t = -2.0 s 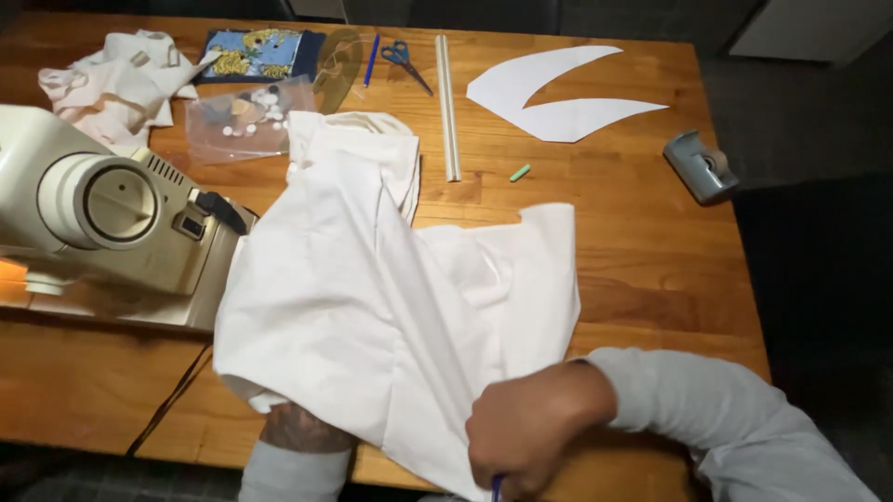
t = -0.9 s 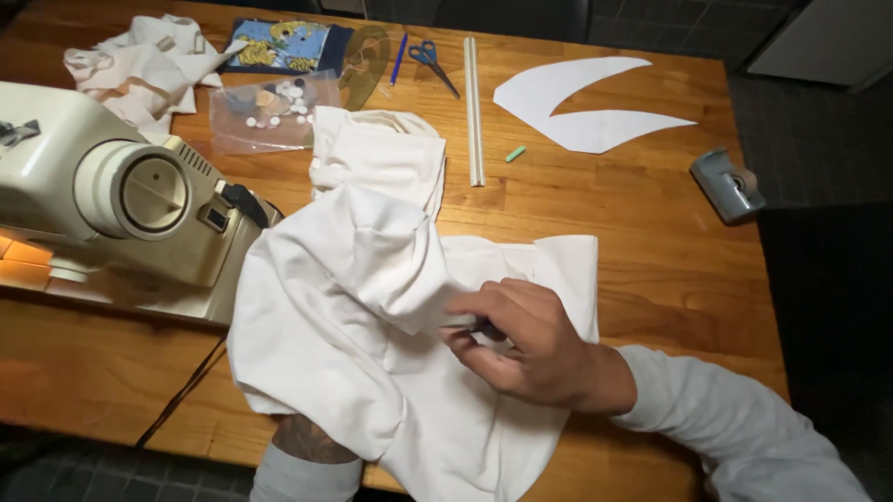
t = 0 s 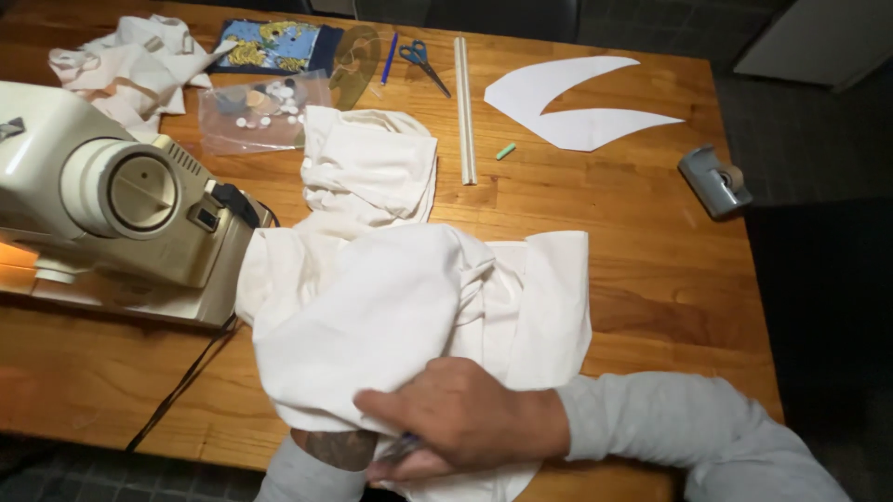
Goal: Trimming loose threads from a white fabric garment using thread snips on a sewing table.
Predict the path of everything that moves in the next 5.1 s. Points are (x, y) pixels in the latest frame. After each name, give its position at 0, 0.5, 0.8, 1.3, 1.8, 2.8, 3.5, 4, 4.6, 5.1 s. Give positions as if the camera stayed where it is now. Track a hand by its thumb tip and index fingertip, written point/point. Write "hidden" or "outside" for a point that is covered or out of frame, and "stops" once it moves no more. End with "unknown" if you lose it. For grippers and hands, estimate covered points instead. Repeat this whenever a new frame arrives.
white fabric garment: (412, 314) (398, 310) (443, 266) (542, 265) (541, 311) (523, 289) (511, 307) (497, 313) (493, 302) (492, 301)
purple thread snips: (398, 450) (427, 361) (562, 239) (731, 158) (576, 246) (568, 172) (510, 216) (493, 240) (492, 225) (494, 216)
left hand: (398, 321)/(401, 305) (439, 286)/(439, 268) (450, 285)/(450, 270) (418, 244)/(421, 251) (504, 303)/(494, 272) (489, 304)/(484, 306) (490, 273)/(444, 260) (449, 246)/(450, 235) (446, 242)/(449, 245) (450, 244)/(450, 244)
right hand: (373, 478)/(361, 399) (405, 355)/(408, 358) (523, 232)/(537, 241) (717, 163)/(753, 177) (578, 258)/(559, 250) (533, 187)/(532, 175) (461, 230)/(463, 238) (463, 269)/(470, 243) (468, 239)/(468, 237) (462, 238)/(472, 241)

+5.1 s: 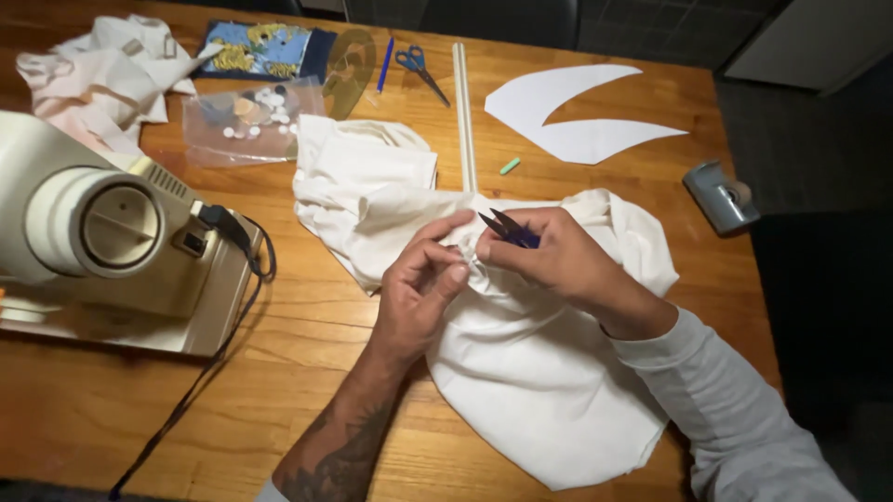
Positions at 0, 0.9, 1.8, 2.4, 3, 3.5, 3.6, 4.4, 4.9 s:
white fabric garment: (509, 321) (506, 336) (508, 329) (510, 333) (502, 332) (505, 333) (508, 331) (507, 331) (453, 352)
purple thread snips: (511, 230) (470, 254) (519, 257) (534, 222) (488, 263) (493, 272) (491, 271) (510, 243) (467, 217)
left hand: (467, 262)/(466, 261) (445, 249)/(447, 256) (459, 261)/(459, 259) (456, 264)/(459, 268) (442, 253)/(447, 253) (445, 256)/(450, 253) (447, 256)/(450, 255) (452, 265)/(453, 266) (326, 296)/(327, 285)
right hand: (477, 253)/(487, 256) (476, 256)/(473, 287) (495, 258)/(496, 263) (495, 244)/(497, 241) (496, 266)/(490, 300) (491, 255)/(485, 290) (488, 256)/(484, 290) (476, 256)/(487, 231) (407, 224)/(413, 224)

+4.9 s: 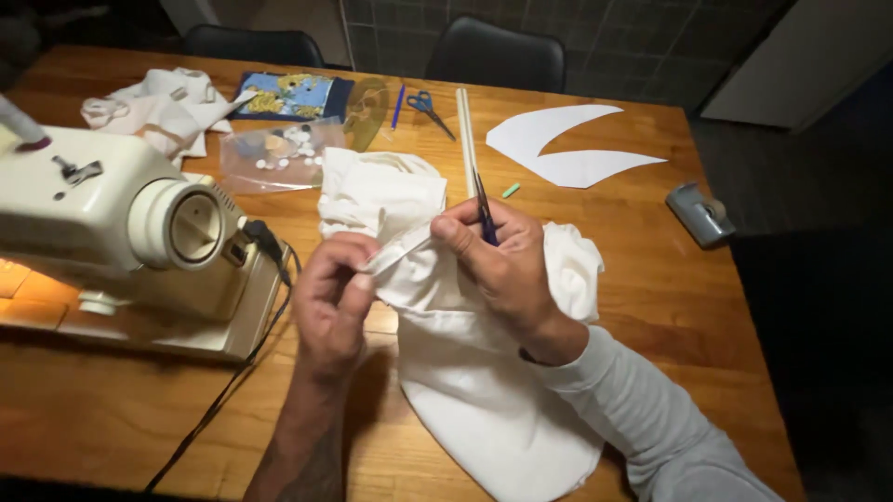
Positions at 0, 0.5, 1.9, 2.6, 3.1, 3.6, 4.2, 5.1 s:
white fabric garment: (474, 328) (490, 333) (522, 331) (520, 330) (521, 325) (521, 329) (518, 337) (521, 341)
purple thread snips: (484, 212) (524, 274) (514, 410) (513, 407) (518, 403) (556, 394) (581, 378) (518, 414)
left hand: (367, 278)/(365, 272) (465, 311)/(463, 316) (505, 411)/(494, 405) (504, 411)/(495, 402) (502, 405)/(499, 386) (506, 420)/(502, 410) (486, 405)/(495, 399) (491, 416)/(502, 405)
right hand: (434, 219)/(438, 220) (492, 280)/(493, 279) (528, 411)/(518, 456) (523, 406)/(521, 450) (529, 399)/(529, 445) (518, 390)/(527, 379) (561, 373)/(551, 388) (528, 414)/(514, 446)

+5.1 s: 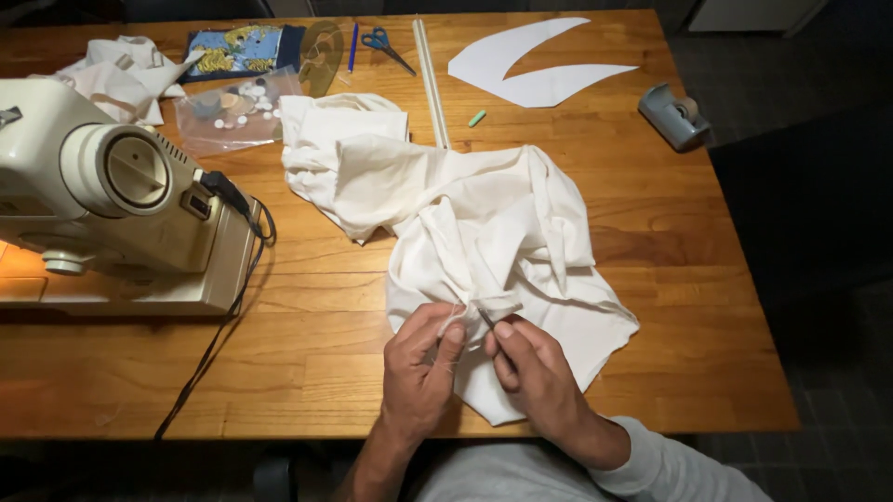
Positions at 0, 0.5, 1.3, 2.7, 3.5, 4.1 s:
white fabric garment: (481, 254) (481, 255) (481, 255) (483, 261) (437, 253) (427, 244)
purple thread snips: (491, 328) (496, 338) (546, 316) (533, 287) (596, 261) (574, 224)
left hand: (458, 326)/(471, 318) (454, 329)/(462, 335) (450, 329)/(459, 330) (432, 299)/(447, 302) (343, 290)/(333, 275) (373, 311)/(373, 296)
right hand: (500, 326)/(490, 359) (497, 321)/(486, 356) (545, 322)/(530, 317) (511, 284)/(523, 305) (571, 257)/(612, 285) (582, 237)/(577, 234)

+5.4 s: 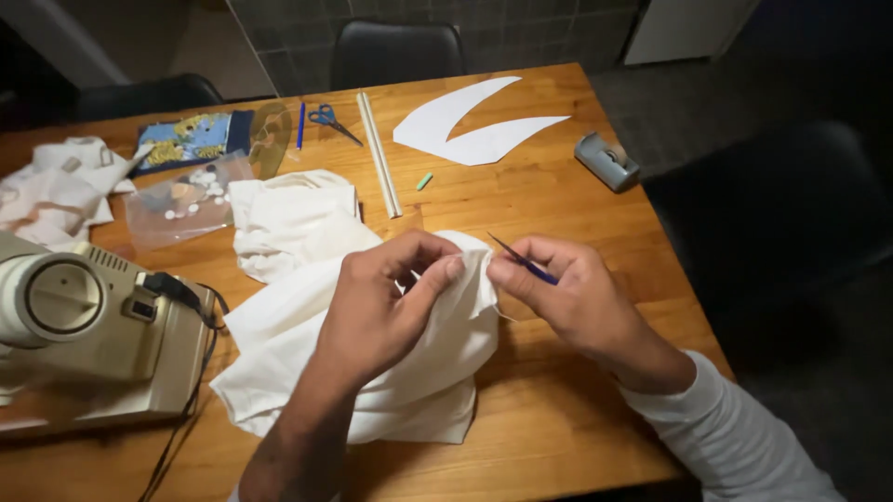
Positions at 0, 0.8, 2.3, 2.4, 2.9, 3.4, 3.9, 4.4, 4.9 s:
white fabric garment: (398, 356) (369, 339) (378, 357) (383, 357) (394, 346) (389, 354) (402, 365) (401, 353) (394, 346)
purple thread snips: (526, 262) (513, 242) (478, 269) (488, 269) (509, 247) (494, 269) (480, 273) (493, 257) (466, 281)
left hand: (458, 262)/(463, 259) (405, 238)/(408, 200) (399, 289)/(413, 293) (398, 290)/(404, 288) (367, 319)/(354, 327) (378, 290)/(391, 289) (432, 345)/(402, 355) (400, 299)/(396, 295) (403, 288)/(384, 266)
right hand: (488, 265)/(493, 274) (473, 258)/(478, 259) (437, 289)/(442, 288) (448, 281)/(448, 278) (470, 254)/(474, 255) (495, 287)/(463, 267) (490, 283)/(453, 259) (458, 271)/(468, 262) (452, 296)/(452, 290)

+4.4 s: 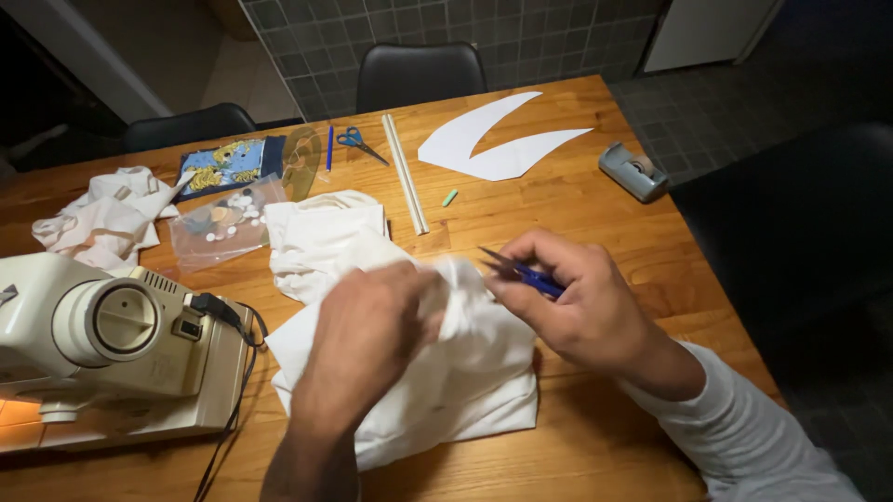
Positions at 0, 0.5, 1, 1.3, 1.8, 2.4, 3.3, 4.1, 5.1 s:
white fabric garment: (435, 370) (429, 362) (423, 375) (422, 378) (422, 378) (420, 379) (430, 372) (428, 371) (390, 308)
purple thread snips: (525, 273) (498, 297) (477, 304) (467, 304) (474, 299) (474, 300) (478, 296) (486, 296) (515, 276)
left hand: (432, 316)/(428, 311) (435, 304)/(417, 284) (431, 340)/(431, 317) (428, 347)/(441, 318) (423, 346)/(448, 318) (421, 345)/(451, 314) (439, 332)/(444, 320) (429, 341)/(443, 324) (385, 267)/(375, 265)
right hand: (491, 287)/(500, 279) (485, 313)/(485, 306) (493, 327)/(477, 275) (490, 314)/(480, 290) (493, 295)/(459, 284) (490, 297)/(459, 287) (483, 298)/(460, 287) (486, 303)/(460, 291) (485, 279)/(495, 270)

